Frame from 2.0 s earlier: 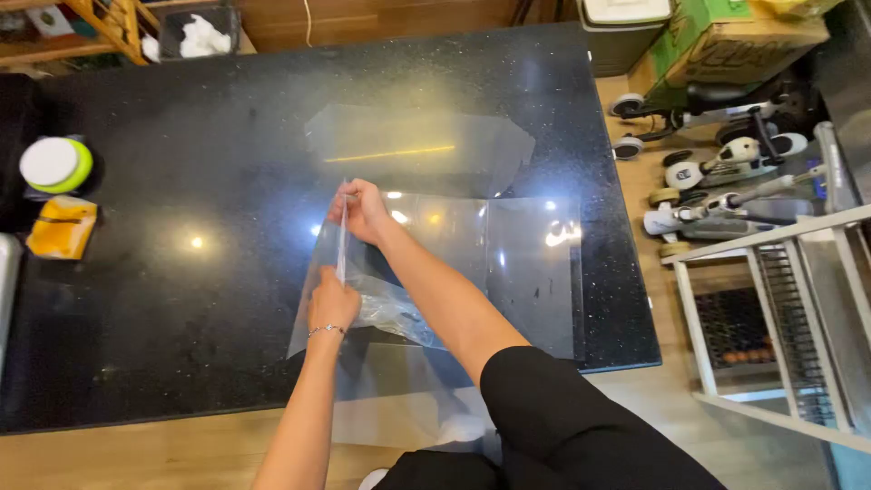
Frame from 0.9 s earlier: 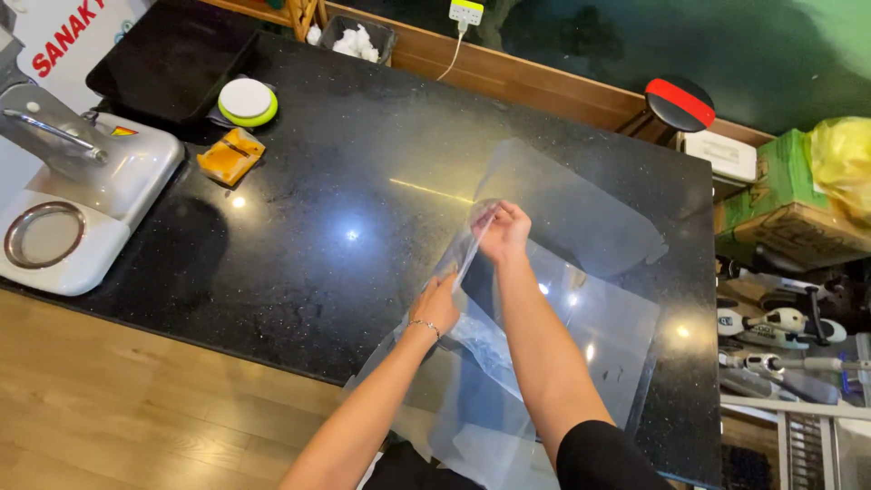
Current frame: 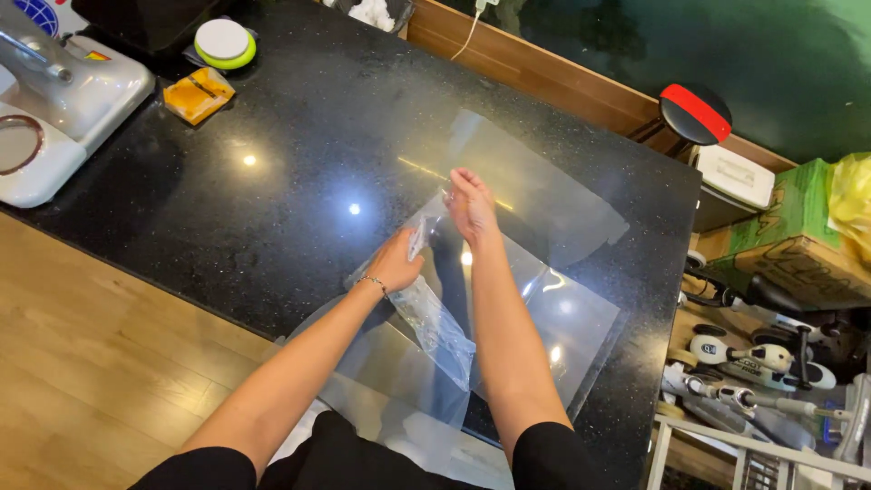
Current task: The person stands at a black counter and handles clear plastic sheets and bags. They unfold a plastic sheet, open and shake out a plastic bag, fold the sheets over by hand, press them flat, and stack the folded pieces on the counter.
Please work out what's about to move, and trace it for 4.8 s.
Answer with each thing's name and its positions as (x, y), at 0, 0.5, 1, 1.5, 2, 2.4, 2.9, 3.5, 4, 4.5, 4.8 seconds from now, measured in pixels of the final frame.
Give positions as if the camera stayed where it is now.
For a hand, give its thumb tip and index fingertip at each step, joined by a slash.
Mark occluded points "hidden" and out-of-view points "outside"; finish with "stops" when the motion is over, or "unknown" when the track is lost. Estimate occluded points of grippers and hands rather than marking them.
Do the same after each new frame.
clear plastic box sheet with flaps: (476, 293) (468, 277) (483, 280) (487, 258) (469, 253) (476, 268) (471, 254) stops
thin crinkled plastic film: (429, 316) (412, 303) (401, 297) (353, 338) (359, 346) (383, 374) (396, 350) (407, 349) (399, 352) (405, 352) (408, 348)
left hand: (420, 258)/(413, 230) (416, 220)/(402, 243) (386, 290)/(379, 285) (285, 340)/(304, 324) (332, 334)/(326, 327) (426, 353)/(433, 332) (439, 345)/(437, 327) (435, 323)/(431, 309) (433, 327)/(434, 312) stops
right hand: (456, 172)/(459, 170) (420, 227)/(412, 227) (391, 204)/(437, 201) (406, 182)/(446, 180) (408, 334)/(428, 307) (443, 368)/(452, 362) (457, 340)/(465, 343) (454, 371)/(463, 384) (437, 357)/(460, 380) (449, 381)/(483, 386) (454, 385)/(487, 400)

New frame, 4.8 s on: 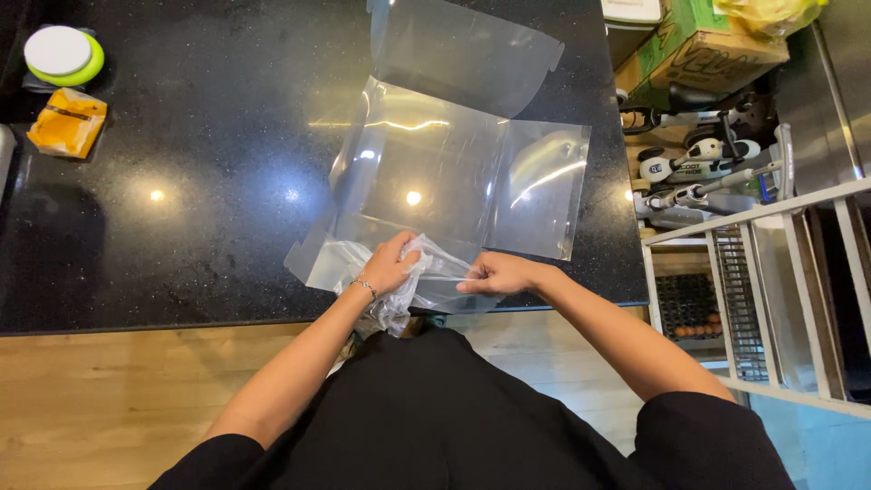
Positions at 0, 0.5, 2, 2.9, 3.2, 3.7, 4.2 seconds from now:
thin crinkled plastic film: (404, 279) (408, 279) (286, 250) (303, 228) (302, 236) stops
left hand: (417, 252)/(416, 243) (424, 251)/(424, 245) (254, 204)/(269, 204) (256, 188)/(284, 190) (258, 198)/(286, 202) (262, 210)/(286, 216) (264, 212)/(290, 216)
right hand: (459, 289)/(491, 290) (463, 295)/(495, 296) (367, 294)/(396, 273) (353, 258)/(353, 266) (356, 250)/(354, 265) (360, 260)/(354, 265) (363, 252)/(352, 258)

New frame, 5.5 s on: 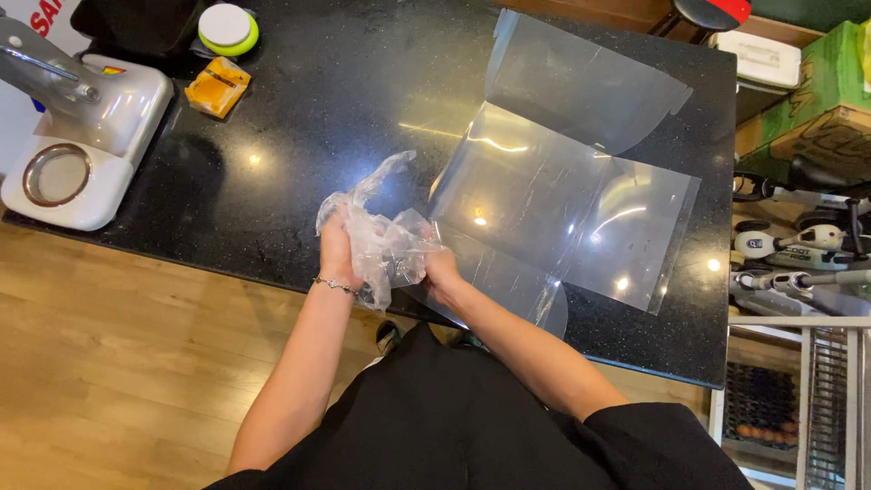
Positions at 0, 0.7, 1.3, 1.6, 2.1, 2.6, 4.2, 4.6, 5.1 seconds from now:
clear plastic box sheet with flaps: (517, 191) (517, 191) (494, 197) stops
thin crinkled plastic film: (378, 238) (373, 245) (408, 230) (444, 219) (432, 205) (404, 219) hidden hidden hidden
left hand: (344, 203)/(366, 208) (335, 208)/(355, 209) (422, 224)/(414, 201) (426, 235)/(442, 216) (400, 200)/(394, 162) (410, 192)/(405, 205) (267, 248)/(288, 248) (385, 303)/(376, 299) (355, 265)/(347, 269)
right hand: (420, 230)/(411, 233) (421, 238)/(418, 251) (406, 220)/(424, 206) (449, 185)/(463, 183) (418, 220)/(410, 209) (455, 210)/(440, 220) unknown

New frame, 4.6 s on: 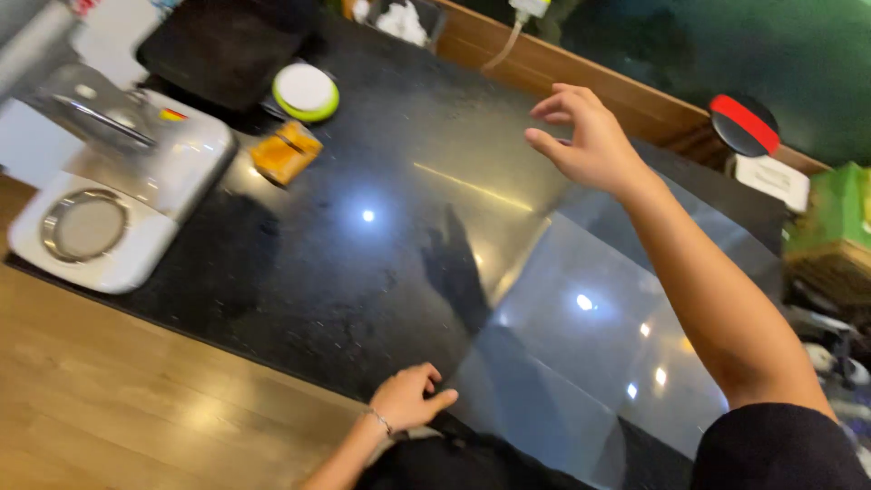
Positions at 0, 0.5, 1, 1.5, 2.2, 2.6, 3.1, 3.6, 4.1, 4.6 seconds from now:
clear plastic box sheet with flaps: (606, 316) (606, 316) (562, 318) (520, 322) (529, 312) (536, 295) (543, 300) (557, 301) (553, 294) (563, 298)
left hand: (450, 393)/(435, 381) (432, 351)/(419, 351) (432, 377)/(420, 378) (448, 348)/(429, 336) (487, 323)/(475, 317) (492, 326)/(485, 312) (497, 318)/(491, 309) (507, 326)/(498, 314) (493, 319)/(481, 316) (442, 259)/(435, 249)
right hand: (530, 136)/(538, 110) (541, 343)/(546, 317) (489, 270)/(491, 246) (463, 289)/(440, 263) (487, 297)/(474, 272) (501, 297)/(488, 271) (510, 303)/(498, 279) (518, 306)/(505, 285) (505, 300)/(494, 278) (536, 295)/(530, 270)

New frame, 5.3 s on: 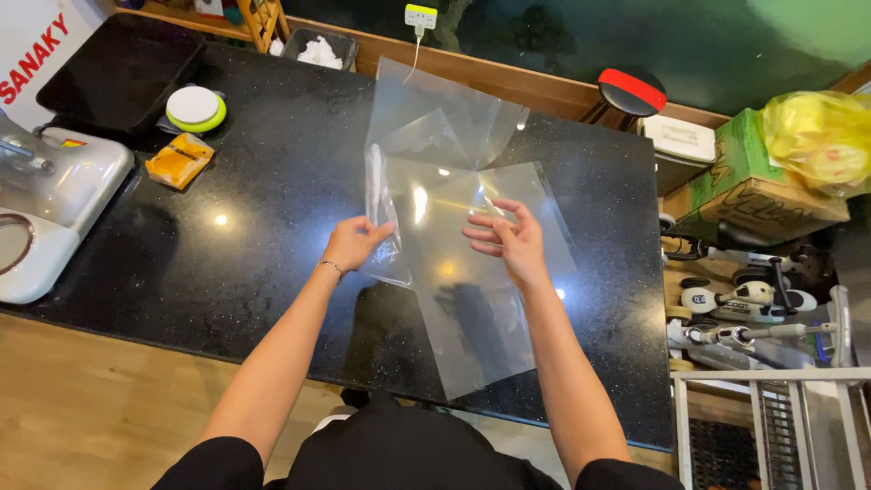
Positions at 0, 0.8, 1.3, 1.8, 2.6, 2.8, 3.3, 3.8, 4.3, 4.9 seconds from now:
clear plastic box sheet with flaps: (456, 229) (553, 245) (610, 240) (663, 231) (644, 212) (657, 204) (610, 208) (602, 198) (593, 185) (586, 191)
thin crinkled plastic film: (384, 218) (490, 247) (565, 234) (618, 236) (603, 230) (597, 232) (579, 203) (534, 151) (495, 156) (493, 179)
left hand: (391, 231)/(365, 243) (470, 216)/(470, 209) (542, 181)/(540, 175) (623, 184)/(616, 171) (619, 153)/(628, 156) (616, 143)/(619, 148) (596, 80)/(575, 119) (489, 85)/(480, 82) (429, 115)/(439, 99) (456, 142)/(470, 164)
right hand: (495, 219)/(494, 203) (613, 271)/(601, 258) (715, 283)/(733, 256) (662, 193)/(740, 164) (675, 158)/(682, 123) (681, 120)/(687, 126) (689, 120)/(687, 144) (765, 136)/(729, 154) (834, 213)/(791, 215) (822, 247)/(770, 245)

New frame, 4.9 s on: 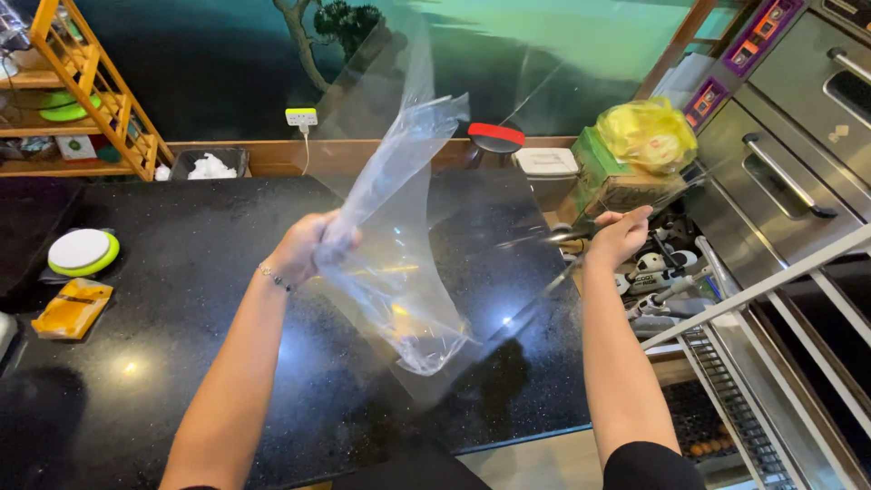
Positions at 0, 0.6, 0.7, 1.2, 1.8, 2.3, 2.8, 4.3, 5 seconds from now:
clear plastic box sheet with flaps: (470, 218) (409, 277) (412, 275) (405, 248) (452, 227) (450, 235) (458, 233) (485, 256) (495, 257)
thin crinkled plastic film: (381, 231) (410, 195) (412, 207) (419, 224) (330, 149) (341, 195) (323, 183) (386, 188) (384, 185)
left hand: (336, 209)/(356, 225) (421, 145)/(423, 184) (427, 181)/(419, 207) (421, 228)/(413, 211) (289, 171)/(292, 163) (306, 180)/(313, 182) (298, 195)/(307, 187) (383, 191)/(369, 177) (386, 184)/(395, 155)
right hand: (649, 207)/(618, 217) (532, 231)/(562, 239) (531, 206)/(553, 202) (509, 165)/(505, 187) (580, 162)/(574, 185) (611, 175)/(602, 199) (625, 178)/(611, 197) (446, 180)/(462, 174) (429, 185)/(439, 177)

